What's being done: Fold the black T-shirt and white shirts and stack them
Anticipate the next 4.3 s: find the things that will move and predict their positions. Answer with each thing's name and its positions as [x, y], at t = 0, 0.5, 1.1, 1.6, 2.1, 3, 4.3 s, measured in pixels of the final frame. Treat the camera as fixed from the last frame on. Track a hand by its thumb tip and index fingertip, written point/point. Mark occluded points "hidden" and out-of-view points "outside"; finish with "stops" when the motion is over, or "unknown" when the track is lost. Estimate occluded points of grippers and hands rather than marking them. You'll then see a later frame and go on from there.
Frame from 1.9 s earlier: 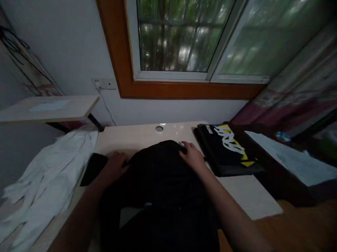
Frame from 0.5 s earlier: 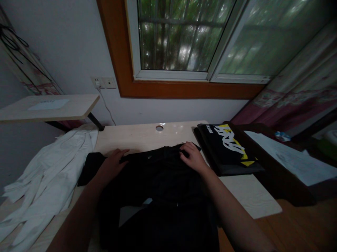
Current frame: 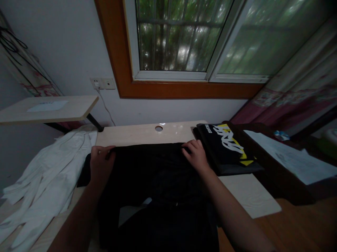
black Nike T-shirt: [157, 196] [156, 195] [157, 193] [158, 192] [157, 190] [155, 180] [154, 173]
left hand: [113, 151]/[114, 147] [117, 152]/[116, 147] [129, 161]/[134, 159] [129, 160]/[127, 148] [128, 160]/[125, 149] [129, 150]/[131, 142] [129, 146]/[131, 144]
right hand: [183, 149]/[182, 147] [185, 147]/[184, 144] [181, 148]/[183, 137] [174, 154]/[170, 148] [176, 152]/[173, 145] [172, 142]/[169, 136] [169, 137]/[167, 131]

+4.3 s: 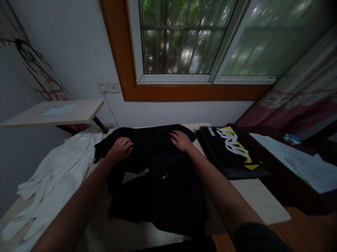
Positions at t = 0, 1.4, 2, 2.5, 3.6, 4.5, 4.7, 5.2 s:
black Nike T-shirt: [156, 175] [156, 188] [158, 201] [157, 205] [155, 198] [144, 194] stops
left hand: [132, 148]/[134, 146] [146, 180]/[152, 165] [146, 215]/[155, 197] [135, 164]/[138, 162] [130, 150]/[131, 147] [121, 145]/[124, 141] [120, 145]/[123, 140] [130, 147]/[127, 139]
right hand: [171, 139]/[169, 134] [176, 146]/[173, 140] [180, 188]/[173, 173] [171, 163]/[166, 162] [167, 147]/[164, 143] [185, 156]/[184, 152] [193, 144]/[194, 143] [175, 140]/[174, 134]

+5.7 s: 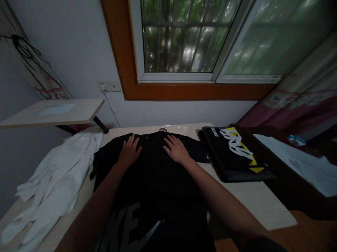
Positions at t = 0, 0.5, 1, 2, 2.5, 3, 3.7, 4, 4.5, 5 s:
left hand: [141, 147]/[139, 139] [117, 149]/[119, 142] [100, 156]/[105, 149] [101, 144]/[103, 142] [99, 145]/[96, 143] [132, 146]/[133, 143] [130, 144]/[130, 137] [131, 150]/[133, 143] [141, 148]/[142, 142] [138, 145]/[139, 137]
right hand: [164, 147]/[165, 139] [171, 149]/[171, 141] unknown

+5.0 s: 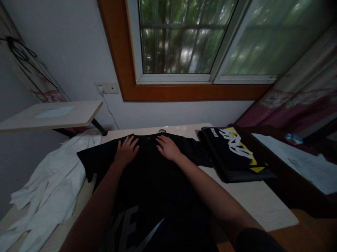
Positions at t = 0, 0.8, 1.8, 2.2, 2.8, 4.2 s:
black Nike T-shirt: [154, 194] [147, 193] [141, 194] [144, 192] stops
left hand: [138, 147]/[138, 139] [127, 149]/[127, 141] [165, 164]/[170, 158] [175, 159]/[178, 153] [161, 149]/[157, 142] [158, 154]/[162, 149]
right hand: [158, 147]/[156, 140] [184, 144]/[189, 140] [195, 135]/[196, 132] [191, 139]/[189, 132] [180, 153]/[181, 153] [174, 151]/[167, 147]

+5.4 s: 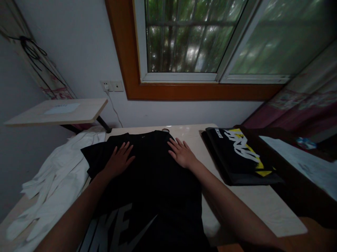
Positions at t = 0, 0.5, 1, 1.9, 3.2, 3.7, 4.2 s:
black Nike T-shirt: [147, 191] [158, 190] [159, 189] [157, 197] stops
left hand: [133, 157]/[133, 146] [143, 155]/[142, 145] [142, 154]/[142, 144] [127, 160]/[127, 150] [103, 146]/[102, 143] [118, 153]/[122, 148] [110, 179]/[116, 166]
right hand: [170, 152]/[168, 142] [181, 145]/[178, 138] [167, 142]/[169, 135] [171, 148]/[171, 140] stops

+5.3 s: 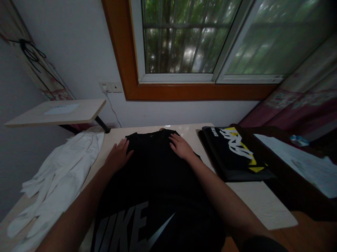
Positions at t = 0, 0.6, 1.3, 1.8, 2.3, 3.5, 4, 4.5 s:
left hand: [132, 152]/[130, 142] [132, 150]/[133, 142] [134, 149]/[136, 141] [140, 145]/[138, 137] [138, 144]/[136, 137] [124, 141]/[125, 143] [121, 140]/[122, 140] [138, 147]/[137, 141]

